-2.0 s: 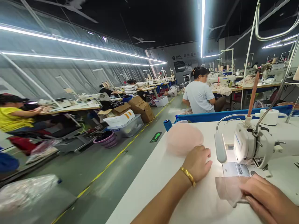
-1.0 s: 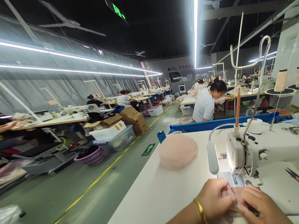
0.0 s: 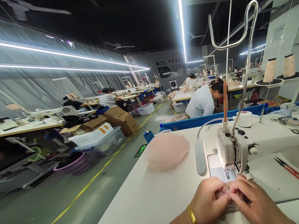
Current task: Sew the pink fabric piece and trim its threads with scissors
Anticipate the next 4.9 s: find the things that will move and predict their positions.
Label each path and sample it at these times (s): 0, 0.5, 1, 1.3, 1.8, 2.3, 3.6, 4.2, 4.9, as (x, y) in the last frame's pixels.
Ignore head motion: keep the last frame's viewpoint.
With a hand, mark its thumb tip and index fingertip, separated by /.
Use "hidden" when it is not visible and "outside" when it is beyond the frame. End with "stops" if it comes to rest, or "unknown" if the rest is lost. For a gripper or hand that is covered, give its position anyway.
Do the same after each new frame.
left hand: (229, 199)/(227, 201) (230, 200)/(227, 203) (233, 202)/(228, 205) (233, 198)/(229, 206) (231, 199)/(229, 206) (230, 198)/(229, 206) (236, 199)/(228, 198) (223, 187)/(224, 187) (226, 189)/(229, 190)
right hand: (232, 192)/(234, 199) (236, 193)/(236, 201) (239, 196)/(235, 204) (239, 195)/(233, 202) (235, 193)/(234, 200) (235, 194)/(232, 200) (234, 192)/(235, 201) (234, 184)/(234, 188) (241, 185)/(231, 182)

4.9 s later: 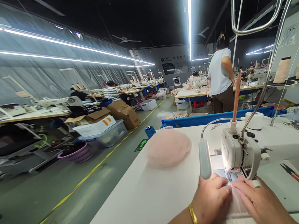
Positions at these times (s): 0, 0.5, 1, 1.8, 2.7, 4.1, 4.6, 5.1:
left hand: (228, 193)/(230, 194) (233, 207)/(228, 197) unknown
right hand: (243, 190)/(233, 186) (249, 194)/(234, 186) (242, 195)/(238, 202) (246, 205)/(244, 216) (250, 198)/(238, 200) unknown

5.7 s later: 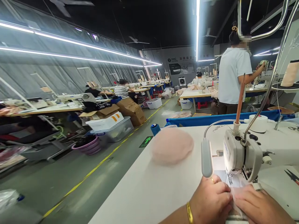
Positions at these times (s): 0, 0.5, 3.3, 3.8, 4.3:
sheer pink fabric piece: (235, 199) (236, 200) hidden outside outside
right hand: (248, 208)/(235, 208) (253, 205)/(234, 198) unknown

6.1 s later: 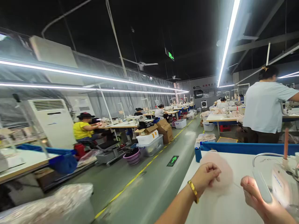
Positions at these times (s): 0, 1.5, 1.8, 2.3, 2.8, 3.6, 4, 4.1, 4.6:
stack of round pink fabric pieces: (218, 169) outside outside outside outside outside stops
left hand: (223, 171)/(218, 174) (230, 211)/(221, 207) (233, 211)/(217, 193) outside (249, 223)/(246, 205) (247, 222)/(246, 206) outside/(246, 207) stops
right hand: (244, 179)/(246, 193) (250, 198)/(241, 190) outside unknown

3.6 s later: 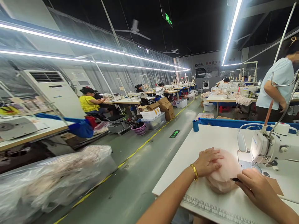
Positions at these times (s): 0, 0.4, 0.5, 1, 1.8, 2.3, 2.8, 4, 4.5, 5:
stack of round pink fabric pieces: (223, 171) (223, 171) (224, 172) (223, 172) (223, 171) (221, 172) (215, 173) stops
red-handled thread scissors: (240, 182) (241, 182) (241, 183) (235, 184) (219, 192) (214, 193) (218, 184) (223, 188) hidden hidden
left hand: (222, 166)/(224, 158) (223, 167)/(224, 159) (223, 167)/(224, 159) (223, 167)/(224, 159) (224, 168)/(225, 160) (224, 168)/(225, 161) (203, 152)/(208, 149) (209, 162)/(213, 156) stops
right hand: (237, 181)/(241, 187) (240, 183)/(237, 183) (240, 184)/(236, 184) (233, 184)/(236, 188) (223, 196)/(220, 193) (216, 196)/(217, 196) (217, 189)/(217, 187) (220, 192)/(224, 190) (217, 199)/(213, 193) (220, 203)/(216, 197)

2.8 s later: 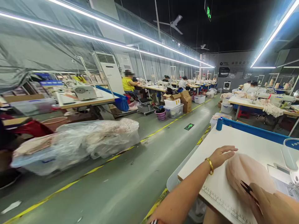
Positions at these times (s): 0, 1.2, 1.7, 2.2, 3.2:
red-handled thread scissors: (249, 191) (255, 197) hidden hidden (268, 215)
left hand: (237, 153)/(238, 151) (239, 165)/(242, 160) (240, 165)/(243, 161) (241, 166)/(244, 161) (241, 170)/(242, 159)
right hand: (249, 196)/(248, 193) (252, 200)/(254, 199) (246, 205)/(240, 198) (252, 211)/(245, 203) (267, 222)/(266, 213)

